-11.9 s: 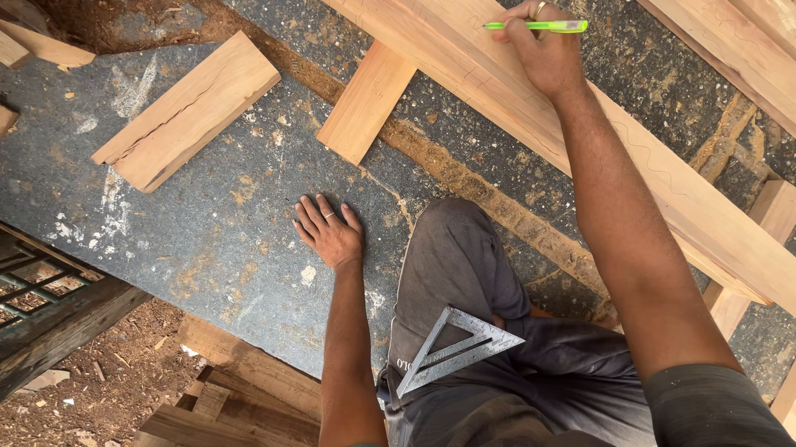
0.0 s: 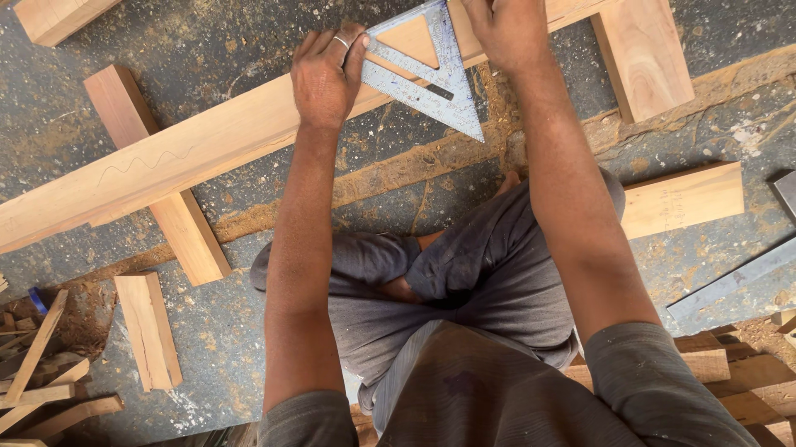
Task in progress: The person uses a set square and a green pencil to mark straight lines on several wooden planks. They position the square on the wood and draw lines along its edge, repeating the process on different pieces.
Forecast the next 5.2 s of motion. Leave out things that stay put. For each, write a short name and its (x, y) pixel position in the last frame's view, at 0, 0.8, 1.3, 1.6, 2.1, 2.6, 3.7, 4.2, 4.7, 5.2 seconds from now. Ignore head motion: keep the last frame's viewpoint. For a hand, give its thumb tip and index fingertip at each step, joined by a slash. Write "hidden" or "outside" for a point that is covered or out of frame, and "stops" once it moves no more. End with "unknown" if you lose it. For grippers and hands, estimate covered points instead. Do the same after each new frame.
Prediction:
metal triangular set square: (429, 72) (425, 69) (424, 69) (449, 58) (465, 52) (464, 53) (475, 44) (473, 46) (484, 51) (477, 48)
green pencil: hidden (481, 33) outside outside outside outside outside (589, 0) outside (572, 4)
left hand: (366, 38)/(357, 27) (362, 39)/(357, 30) (361, 41)/(352, 34) (387, 25)/(378, 19) (403, 19)/(395, 11) (403, 18)/(394, 11) (413, 17)/outside (413, 21)/(408, 12) stops
right hand: outside (452, 23)/(457, 10) outside/(540, 1) outside/(537, 4) (527, 0)/(531, 9) (523, 5)/(529, 11) outside (556, 12)/(554, 14) outside/(557, 6) (559, 5)/(551, 15)

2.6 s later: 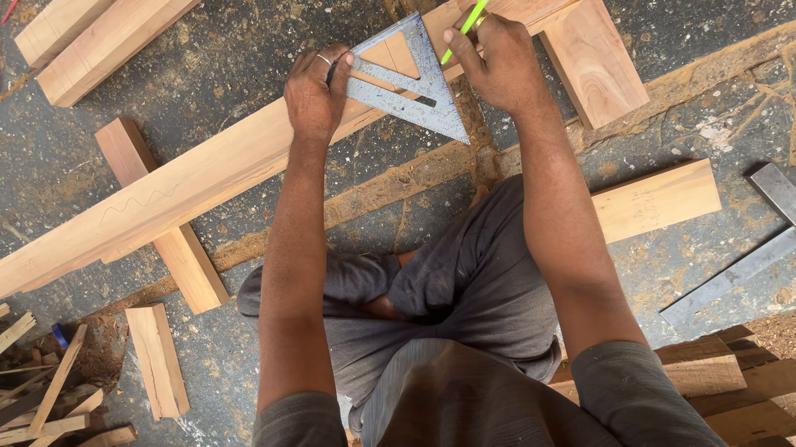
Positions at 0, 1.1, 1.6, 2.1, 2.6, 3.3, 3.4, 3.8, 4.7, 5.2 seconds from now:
long light wooden plank: (224, 159) (224, 159) (224, 159) (224, 159) (224, 159) (224, 159) (224, 159) (224, 159) (224, 159) (192, 166)
metal triangular set square: (413, 81) (424, 72) (422, 74) (429, 78) (426, 75) (427, 77) (427, 76) (430, 75) (318, 93) (299, 69)
green pencil: (465, 27) (474, 13) (513, 24) (513, 12) (497, 29) (449, 26) (446, 11) (481, 19) (483, 8) outside
left hand: (351, 56)/(344, 51) (363, 54)/(355, 38) (364, 57)/(361, 49) (363, 53)/(358, 49) (361, 53)/(355, 48) (362, 53)/(356, 49) (363, 53)/(357, 48) (365, 52)/(358, 47) (253, 91)/(250, 93) (235, 78)/(233, 80)
right hand: (451, 35)/(462, 38) (451, 23)/(452, 19) (485, 37)/(486, 39) (488, 20)/(484, 32) (484, 31)/(480, 41) (459, 9)/(466, 19) (460, 2)/(466, 18) (459, 15)/(460, 13) outside outside

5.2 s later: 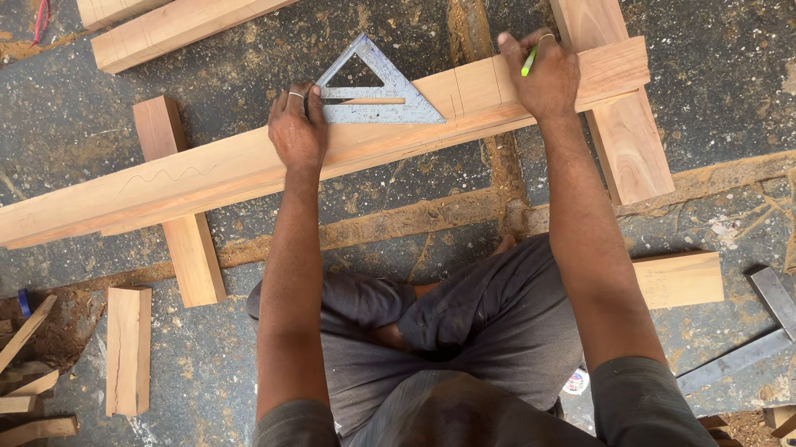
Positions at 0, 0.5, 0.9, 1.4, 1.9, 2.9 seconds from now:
long light wooden plank: (243, 158) (248, 174) (247, 182) (272, 163) stops
metal triangular set square: (373, 92) (390, 129) (439, 137) stops
green pencil: (530, 58) (558, 62) (559, 71) (519, 98) (509, 99) (535, 100)
left hand: (314, 87)/(309, 88) (326, 114)/(321, 112) (380, 110)/(375, 104) stops
right hand: (501, 46)/(523, 53) (506, 89)/(534, 58) (514, 90)/(534, 61) (506, 89)/(490, 82) (499, 93)/(483, 85) (516, 95)/(505, 96)

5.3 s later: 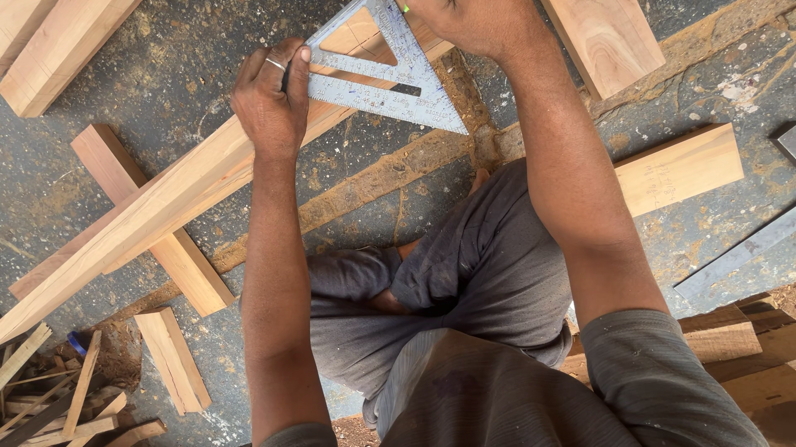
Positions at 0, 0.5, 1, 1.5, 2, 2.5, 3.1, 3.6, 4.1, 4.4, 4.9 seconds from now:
long light wooden plank: (214, 155) (214, 155) (214, 155) (214, 155) (214, 155) (201, 160) (188, 165) (161, 166) (206, 148) (242, 129) (210, 183)
metal triangular set square: (383, 75) (382, 72) (387, 65) (388, 63) (385, 61) (211, 125) (252, 267) (255, 264) (253, 264) (247, 259) (203, 241)
green pencil: hidden hidden hidden outside outside (348, 64) (222, 131) (206, 109) (271, 85) outside (365, 35)
left hand: (306, 50)/(297, 42) (306, 49)/(298, 42) (309, 49)/(300, 45) (311, 50)/(299, 43) (304, 51)/(294, 45) (185, 201)/(190, 192) (242, 310)/(250, 301) (243, 306)/(251, 298) (245, 308)/(251, 299) (249, 305)/(252, 297) (252, 285)/(241, 267)

